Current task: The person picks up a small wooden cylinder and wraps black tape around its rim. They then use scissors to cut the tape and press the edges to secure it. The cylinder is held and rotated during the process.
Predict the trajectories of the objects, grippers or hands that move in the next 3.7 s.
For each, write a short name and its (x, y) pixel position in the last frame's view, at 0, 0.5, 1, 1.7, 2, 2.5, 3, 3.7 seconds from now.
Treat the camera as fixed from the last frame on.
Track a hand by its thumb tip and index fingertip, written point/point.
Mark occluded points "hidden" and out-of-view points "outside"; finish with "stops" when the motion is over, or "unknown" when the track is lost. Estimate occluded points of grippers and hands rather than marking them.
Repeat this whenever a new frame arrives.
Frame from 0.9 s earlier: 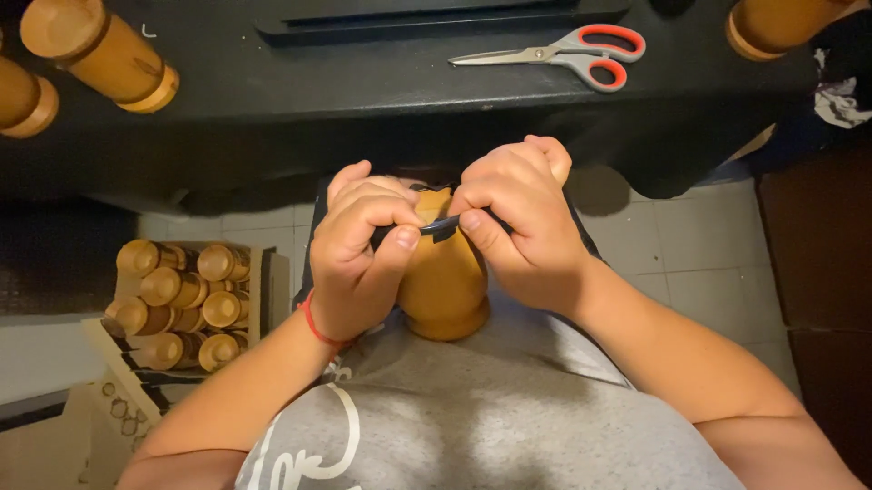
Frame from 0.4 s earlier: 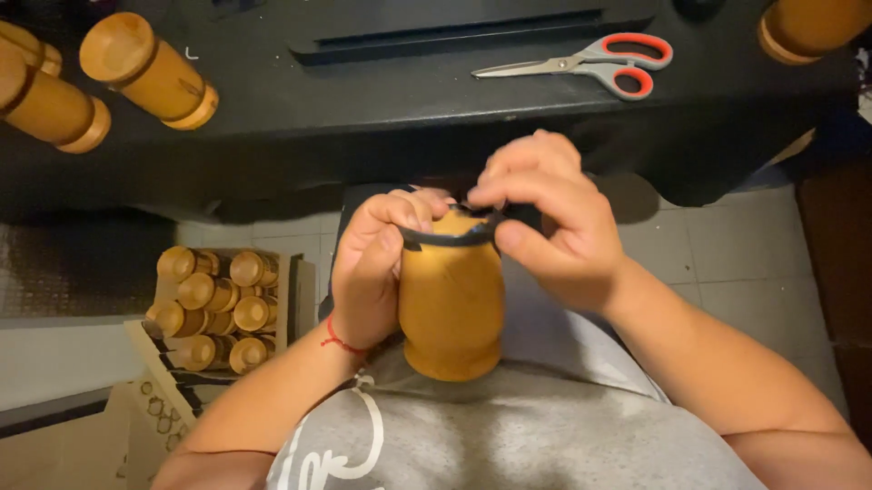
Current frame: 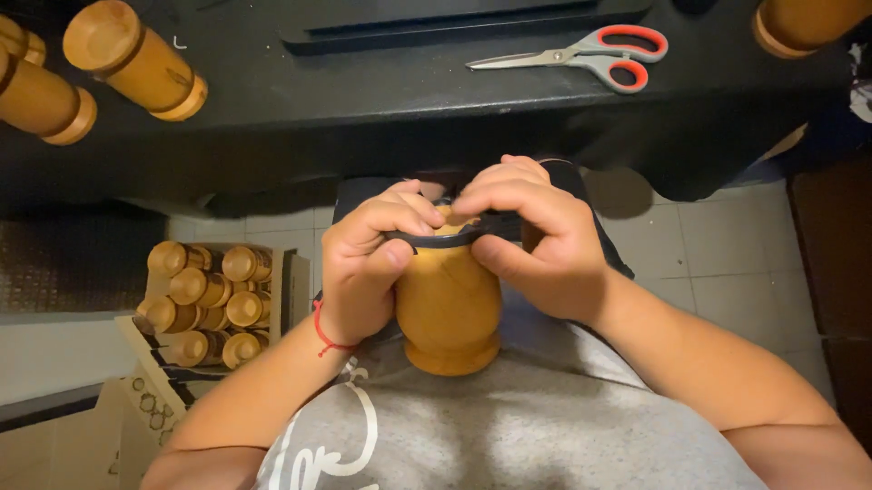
wooden cylinder cup: (448, 290) (441, 303) (486, 286) (497, 287) (502, 284) (470, 281) (465, 284) (457, 280)
black tape strip: (443, 240) (441, 299) (495, 243) (507, 242) (513, 239) (489, 230) (490, 238) (512, 223)
left hand: (404, 244)/(426, 238) (401, 273)/(430, 282) (461, 275)/(476, 233) (483, 289)/(502, 224) (490, 254)/(488, 229) (487, 244)/(494, 234) (486, 247)/(491, 241) (459, 288)/(457, 276)
right hand: (474, 237)/(462, 216) (488, 298)/(478, 275) (574, 195)/(559, 195) (560, 246)/(564, 240) (576, 232)/(579, 230) (510, 263)/(524, 209) (524, 236)/(529, 245) (570, 165)/(566, 176)

